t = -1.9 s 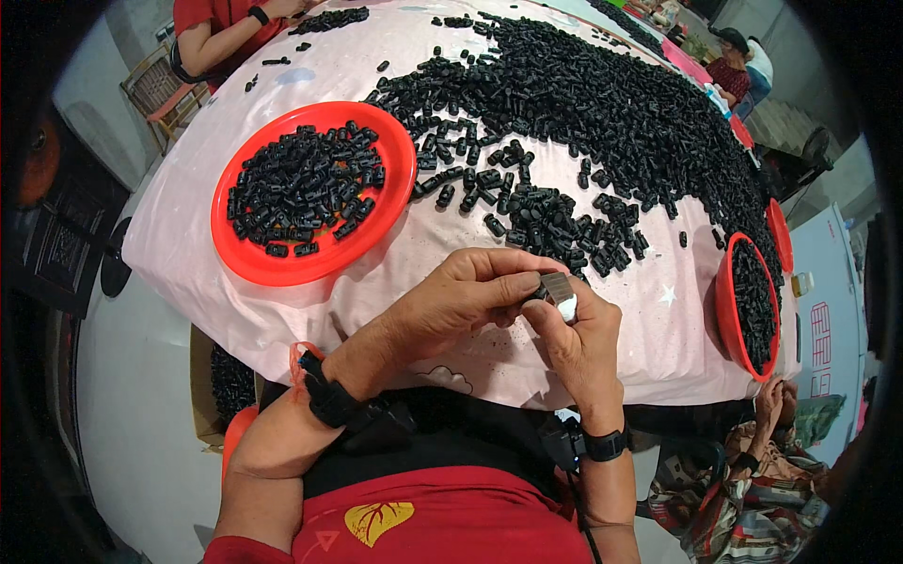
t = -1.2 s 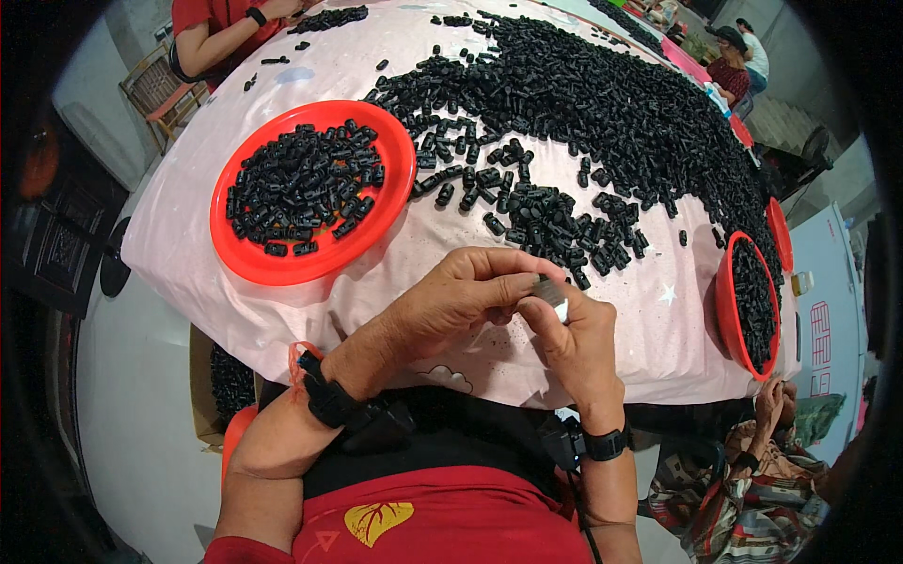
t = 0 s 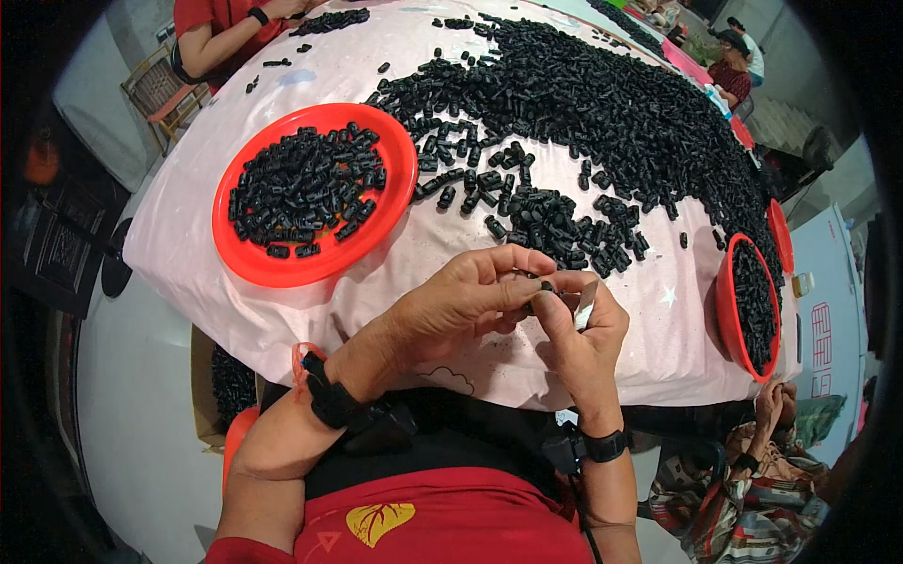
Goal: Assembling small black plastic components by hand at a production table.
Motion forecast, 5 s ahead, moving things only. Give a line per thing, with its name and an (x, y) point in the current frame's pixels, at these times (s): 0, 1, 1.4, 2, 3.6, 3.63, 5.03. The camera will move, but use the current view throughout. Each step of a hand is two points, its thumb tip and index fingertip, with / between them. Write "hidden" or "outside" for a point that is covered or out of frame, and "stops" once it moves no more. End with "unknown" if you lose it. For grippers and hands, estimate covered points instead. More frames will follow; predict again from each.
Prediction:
small metal blade with white-wrapped grip: (586, 305) (591, 303) (583, 277) (596, 284) (611, 307) (612, 307) (599, 309)
small black plastic component: (545, 289) (333, 150) hidden hidden hidden hidden hidden
small black plastic component: (495, 227) (495, 227) (495, 227) (515, 238) (552, 301) stops
left hand: (538, 282)/(554, 272) (324, 147)/(349, 145) (375, 150)/(386, 142) (494, 241)/(497, 224) (540, 289)/(550, 293) stops
right hand: (539, 294)/(545, 287) (561, 278)/(554, 293) (571, 274)/(573, 284) (577, 280)/(577, 284) (560, 299)/(561, 284) (562, 298)/(562, 283) (545, 310)/(548, 282)

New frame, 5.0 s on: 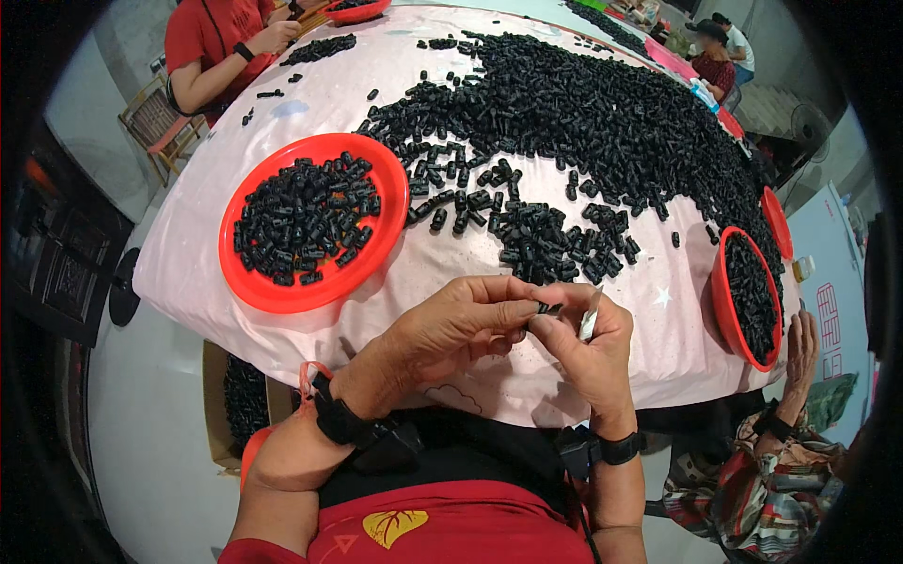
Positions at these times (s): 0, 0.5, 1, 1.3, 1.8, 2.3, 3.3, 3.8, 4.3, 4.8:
small metal blade with white-wrapped grip: (590, 316) (611, 304) (559, 314) (556, 317) (546, 325) (556, 319) (579, 323) (590, 314) (567, 312) (561, 313)
small black plastic component: (546, 309) (534, 312) (535, 314) (533, 318) (535, 320) (537, 322) (537, 312) (538, 291) (539, 305) (540, 315)
right hand: (537, 321)/(539, 294) (567, 297)/(561, 294) (513, 334)/(537, 325) (511, 336)/(531, 321) (509, 341)/(523, 321) (510, 340)/(528, 324) (541, 315)/(546, 295) (550, 302)/(555, 300) (526, 326)/(545, 316) (517, 330)/(540, 320)

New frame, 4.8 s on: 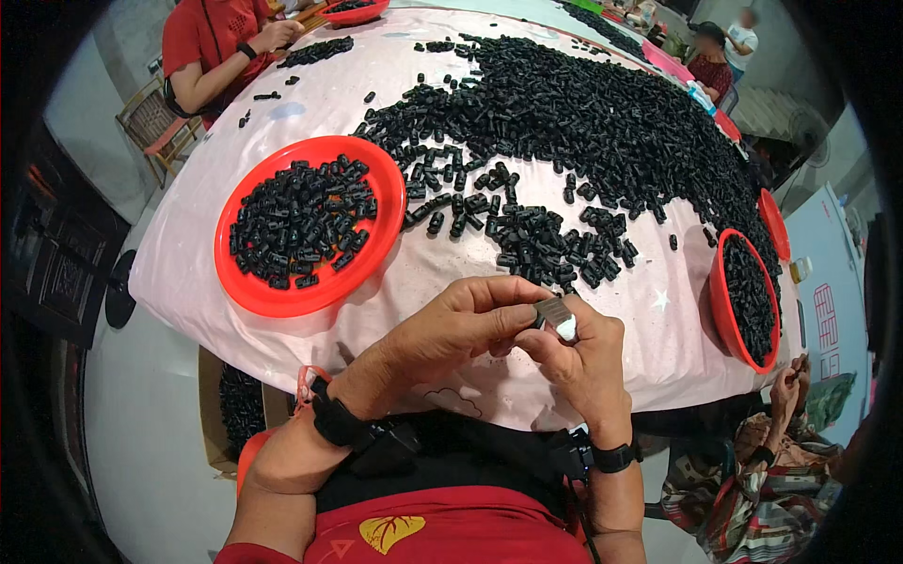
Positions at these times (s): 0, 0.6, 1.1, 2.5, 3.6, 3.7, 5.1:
small metal blade with white-wrapped grip: (559, 317) (556, 319) (557, 320) (578, 320) (579, 323) (578, 324) (582, 291)
left hand: (529, 311)/(550, 302) (528, 314)/(547, 302) (530, 314)/(549, 305) (529, 304)/(548, 291) (534, 288)/(550, 279) (532, 291)/(550, 281) (529, 288)/(532, 263)
right hand: (515, 334)/(538, 324) (514, 336)/(534, 323) (513, 337)/(535, 327) (530, 317)/(541, 301) (536, 311)/(536, 303) (532, 314)/(535, 303) (567, 292)/(569, 299)

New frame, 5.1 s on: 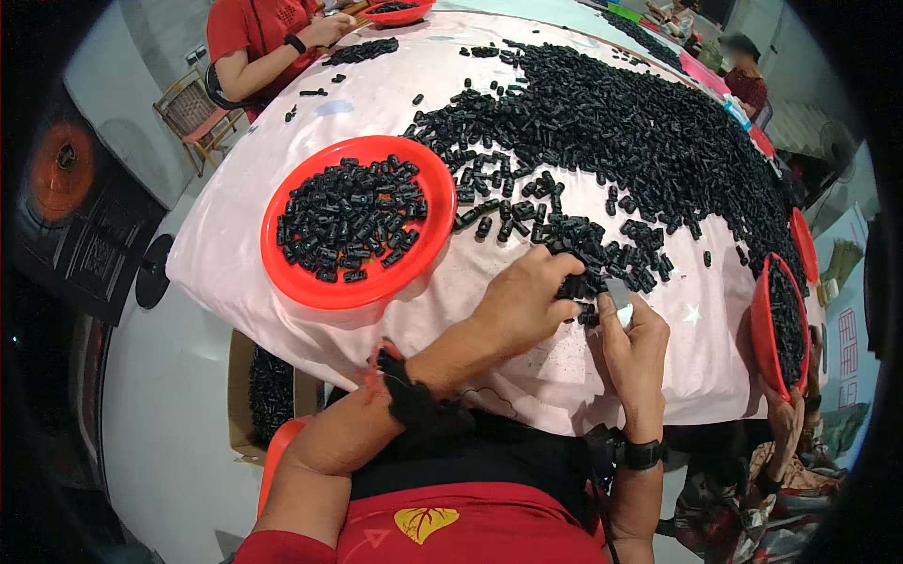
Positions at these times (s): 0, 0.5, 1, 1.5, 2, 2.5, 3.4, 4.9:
small metal blade with white-wrapped grip: (619, 302) (620, 303) (627, 319) (622, 325) (627, 321) (603, 325) (594, 326) (594, 327)
small black plastic component: (570, 286) (540, 278) (564, 304) (583, 312) (572, 321) (575, 322) (577, 328) hidden
left hand: (569, 296)/(573, 272) (546, 288)/(545, 271) (560, 296)/(574, 288) (571, 308)/(580, 301) (569, 310)/(577, 304) (567, 310)/(583, 303) (569, 316)/(586, 307) (573, 316)/(586, 308)
right hand: (605, 302)/(606, 309) (607, 302)/(608, 308) (589, 312)/(592, 301) (575, 322)/(582, 302) (585, 315)/(581, 304) (559, 339)/(580, 338) (551, 342)/(576, 331) (556, 336)/(580, 334)

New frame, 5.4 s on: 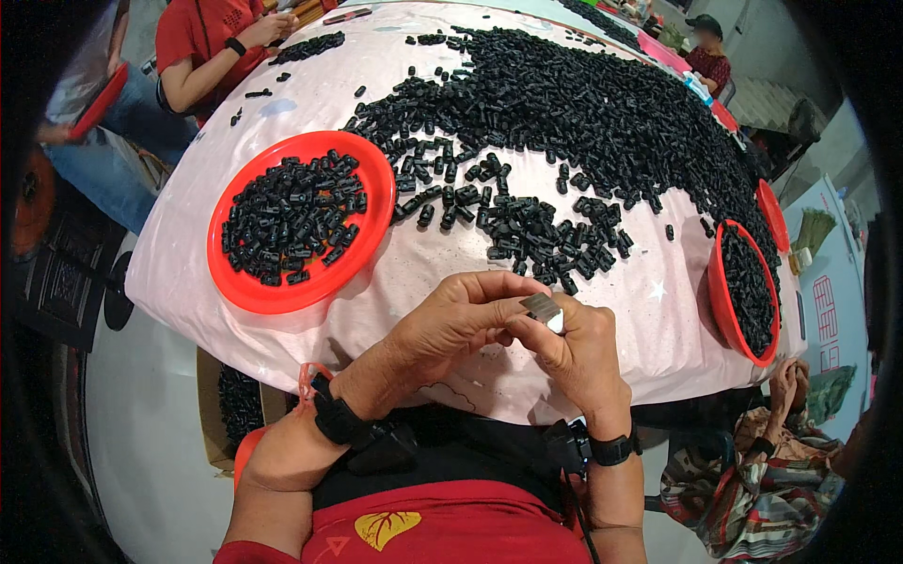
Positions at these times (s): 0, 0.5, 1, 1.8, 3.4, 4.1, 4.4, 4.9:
small metal blade with white-wrapped grip: (548, 312) (548, 314) (551, 311) (572, 315) (554, 311) (553, 314) stops
left hand: (526, 306)/(541, 293) (528, 304)/(542, 293) (526, 301)/(542, 290) (515, 290)/(530, 284) (526, 306)/(539, 304) (529, 309)/(540, 308) (531, 309)/(543, 311) (528, 313)/(538, 318)

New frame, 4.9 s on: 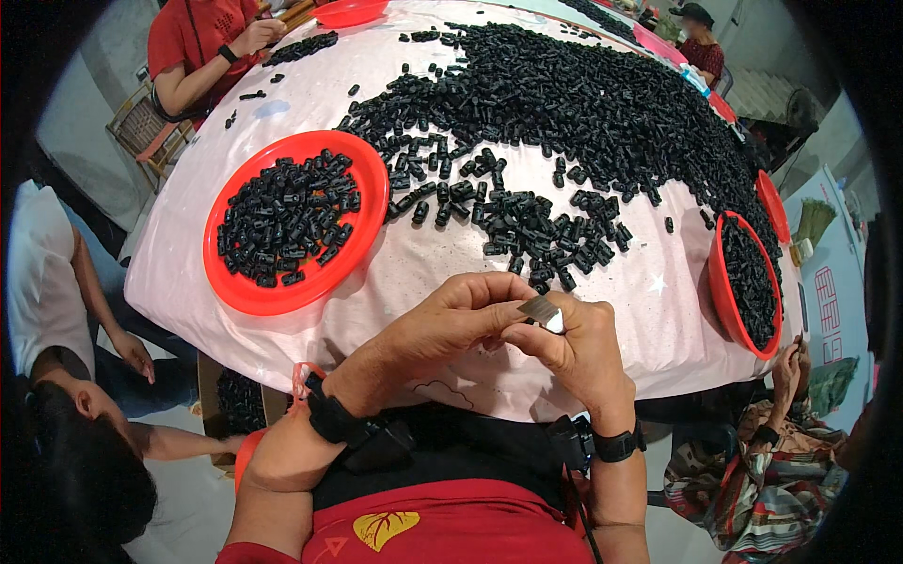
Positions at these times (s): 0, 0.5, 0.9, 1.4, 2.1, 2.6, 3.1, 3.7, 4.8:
small metal blade with white-wrapped grip: (545, 314) (550, 311) (554, 312) (547, 314) (546, 319) (547, 314) (587, 308) (588, 312) (555, 312)
left hand: (525, 309)/(535, 314) (530, 309)/(542, 315) (529, 305)/(540, 312) (524, 309)/(535, 310) (526, 311)/(536, 315) (527, 311)/(538, 311) (528, 300)/(539, 307) (525, 295)/(539, 309) (525, 305)/(541, 297)
right hand: (504, 334)/(532, 328) (507, 334)/(529, 325) (505, 334)/(532, 324) (503, 335)/(533, 327) (505, 334)/(526, 332) (503, 340)/(534, 328) (524, 321)/(547, 309) (542, 310)/(536, 292) (508, 332)/(537, 318)

